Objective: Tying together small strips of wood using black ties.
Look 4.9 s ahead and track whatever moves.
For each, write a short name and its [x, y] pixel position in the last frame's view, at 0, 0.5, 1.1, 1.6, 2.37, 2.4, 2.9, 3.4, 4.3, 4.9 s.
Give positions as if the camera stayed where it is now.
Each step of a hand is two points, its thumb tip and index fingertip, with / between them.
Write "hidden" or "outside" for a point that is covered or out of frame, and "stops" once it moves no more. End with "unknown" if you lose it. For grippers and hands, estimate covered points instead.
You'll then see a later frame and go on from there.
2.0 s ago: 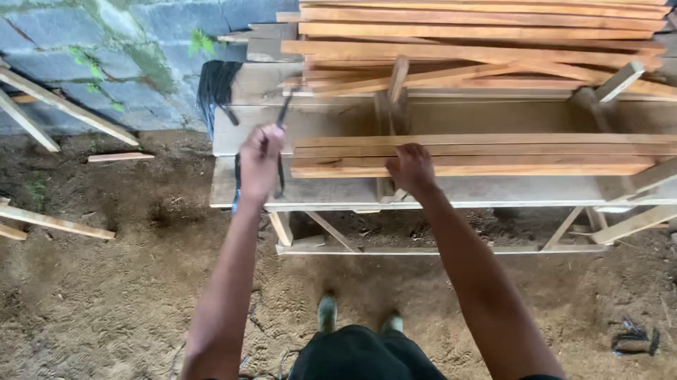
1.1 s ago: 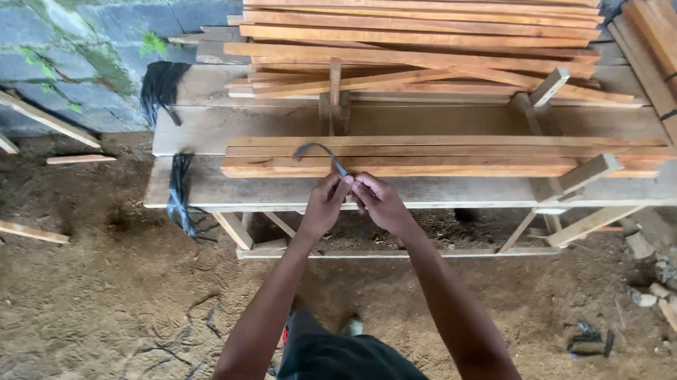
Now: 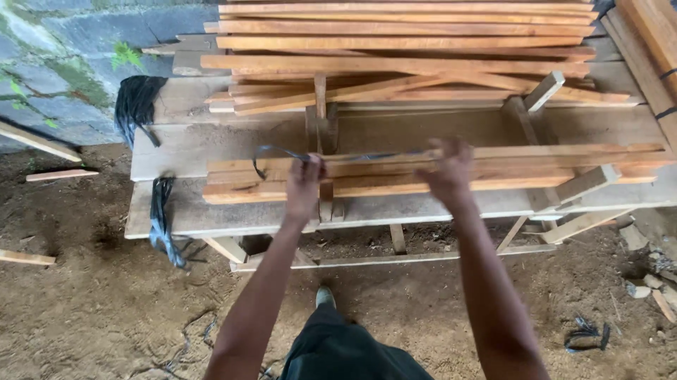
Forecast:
black plastic tie: [360, 158] [354, 156] [393, 134] [381, 155] [426, 164] [427, 163] [426, 154] [397, 170] [378, 156] [365, 150]
left hand: [318, 156]/[323, 159] [351, 158]/[353, 158] [370, 155]/[368, 149] [385, 176]/[384, 169] [382, 215]/[384, 203] [381, 216]/[384, 203] [372, 225]/[386, 215] [368, 238]/[379, 233] [359, 161]/[375, 151] [366, 143]/[359, 152]
right hand: [414, 166]/[425, 155] [359, 157]/[357, 150] [388, 134]/[391, 134] [383, 154]/[383, 159] [383, 162]/[384, 168] [383, 162]/[384, 168] [386, 152]/[387, 146] [399, 190]/[394, 187] [378, 148]/[369, 143] [362, 136]/[361, 146]

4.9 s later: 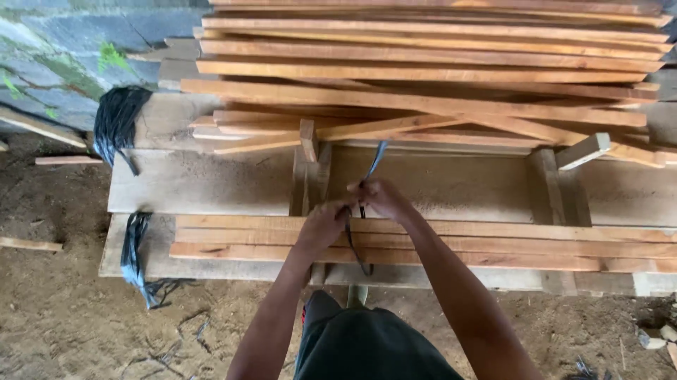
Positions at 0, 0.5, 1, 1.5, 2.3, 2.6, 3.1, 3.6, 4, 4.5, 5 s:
left hand: [356, 210]/[349, 213] [351, 228]/[344, 232] [355, 180]/[353, 183] [358, 177]/[360, 170] [361, 207]/[364, 210] [358, 200]/[361, 213] [349, 190]/[350, 216] [353, 191]/[355, 207] [353, 189]/[353, 202] [356, 197]/[355, 209] [354, 197]/[351, 211]
right hand: [355, 192]/[355, 200] [363, 168]/[356, 160] [361, 188]/[352, 187] [354, 193]/[354, 204] [369, 190]/[371, 200] [371, 204]/[372, 207] [365, 200]/[356, 198] [357, 193]/[368, 208] [357, 197]/[359, 193] [368, 181]/[369, 187] [367, 186]/[367, 193]

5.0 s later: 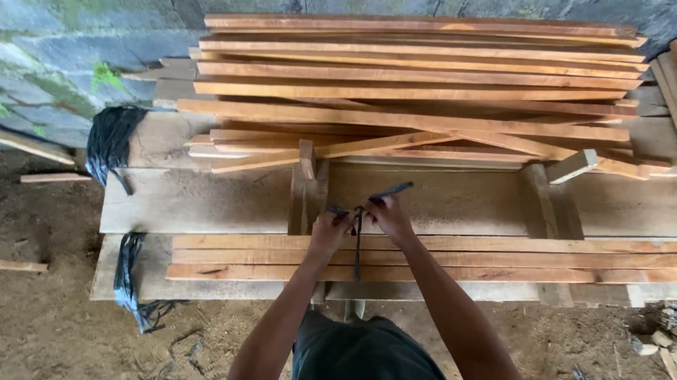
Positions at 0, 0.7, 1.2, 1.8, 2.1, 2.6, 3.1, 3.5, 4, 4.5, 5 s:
black plastic tie: [359, 222] [350, 231] [351, 225] [351, 223] [351, 224] [349, 222] [348, 222] [347, 230] [345, 237] [343, 235] [346, 248]
bundle of wood strips: [434, 259] [434, 259] [434, 259] [434, 259] [434, 259] [434, 259] [434, 259] [434, 259] [434, 259] [420, 264] [416, 265]
left hand: [353, 214]/[350, 228] [354, 210]/[351, 222] [347, 212]/[344, 225] [345, 217]/[342, 221] [341, 212]/[340, 213] [348, 215]/[342, 215] [339, 206]/[344, 217] [342, 230]/[335, 248] [329, 225]/[331, 237] [320, 232]/[332, 244] [327, 233]/[339, 238]
right hand: [366, 203]/[366, 210] [361, 224]/[361, 216] [354, 219]/[353, 208] [353, 209]/[355, 209] [363, 199]/[360, 201] [357, 200]/[355, 200] [352, 211]/[353, 213] [354, 209]/[356, 216] [353, 213]/[353, 215] [353, 204]/[353, 205] [363, 242]/[357, 221]

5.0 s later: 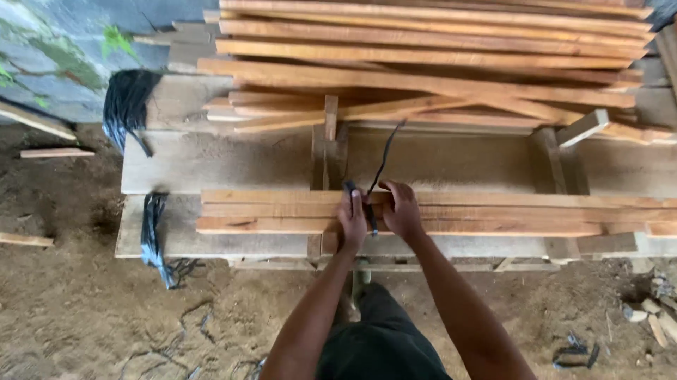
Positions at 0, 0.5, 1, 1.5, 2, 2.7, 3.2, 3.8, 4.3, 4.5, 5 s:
black plastic tie: [370, 206] [368, 211] [366, 196] [367, 194] [367, 199] [366, 203] [362, 195] [366, 203] [364, 212] stops
bundle of wood strips: [444, 213] [445, 215] [446, 211] [436, 210] [436, 216] [433, 210] [430, 208] [438, 215] [426, 206] [426, 210] [433, 217]
left hand: [354, 189]/[365, 195] [352, 191]/[364, 195] [348, 190]/[360, 188] [350, 178]/[364, 185] [353, 192]/[346, 199] [350, 202]/[361, 221] [344, 192]/[359, 196] [350, 196]/[361, 214] [352, 197]/[363, 213] [347, 193]/[356, 212] [346, 197]/[351, 216]
right hand: [386, 201]/[380, 181] [373, 239]/[370, 187] [380, 185]/[380, 183] [374, 152]/[370, 163] [375, 153]/[379, 161] [353, 167]/[354, 174] [356, 166]/[354, 172] [364, 167]/[367, 170] [354, 186]/[356, 190] [345, 168]/[348, 177] [356, 161]/[363, 153]

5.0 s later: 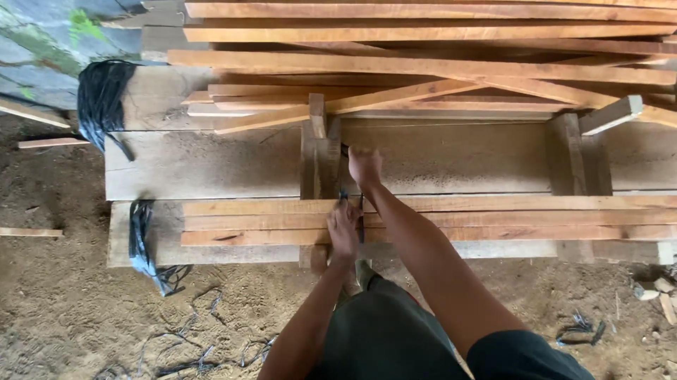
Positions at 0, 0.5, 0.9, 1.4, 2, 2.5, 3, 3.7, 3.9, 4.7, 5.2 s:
black plastic tie: [361, 207] [362, 203] [355, 190] [360, 201] [352, 196] [356, 203] [357, 214] [363, 201] [361, 201] [360, 195] [368, 194]
bundle of wood strips: [436, 218] [428, 213] [433, 219] [434, 219] [430, 219] [436, 221] [424, 226] [462, 222] stops
left hand: [342, 197]/[347, 217] [350, 211]/[363, 204] [352, 196]/[365, 207] [342, 205]/[358, 207] [341, 200]/[345, 195] [344, 204]/[357, 222] [356, 224]/[357, 218] [346, 177]/[346, 172] [344, 176]/[345, 175] [345, 198]/[344, 196] [366, 197]/[359, 204]
right hand: [354, 151]/[363, 141] [349, 161]/[351, 173] [353, 153]/[360, 162] [352, 156]/[359, 164] [351, 170]/[357, 172] [352, 158]/[353, 170] [355, 172]/[355, 181] [386, 188]/[384, 196] [378, 204]/[369, 202] [376, 223]/[370, 204] [375, 227]/[372, 212]

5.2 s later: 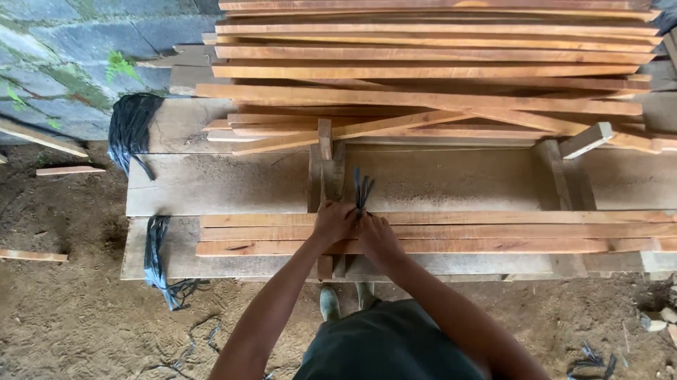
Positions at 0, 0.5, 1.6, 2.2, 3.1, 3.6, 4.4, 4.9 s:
left hand: [357, 211]/[351, 218] [353, 206]/[351, 215] [367, 210]/[356, 209] [360, 207]/[359, 204] [366, 212]/[358, 207] [354, 209]/[350, 216] [363, 213]/[361, 207] [354, 205]/[349, 210]
right hand: [366, 238]/[364, 224] [360, 223]/[357, 219] [350, 179]/[347, 186] [359, 213]/[362, 195] [362, 215]/[363, 208] [360, 211]/[361, 207] [359, 208]/[360, 208] [364, 203]/[368, 202]

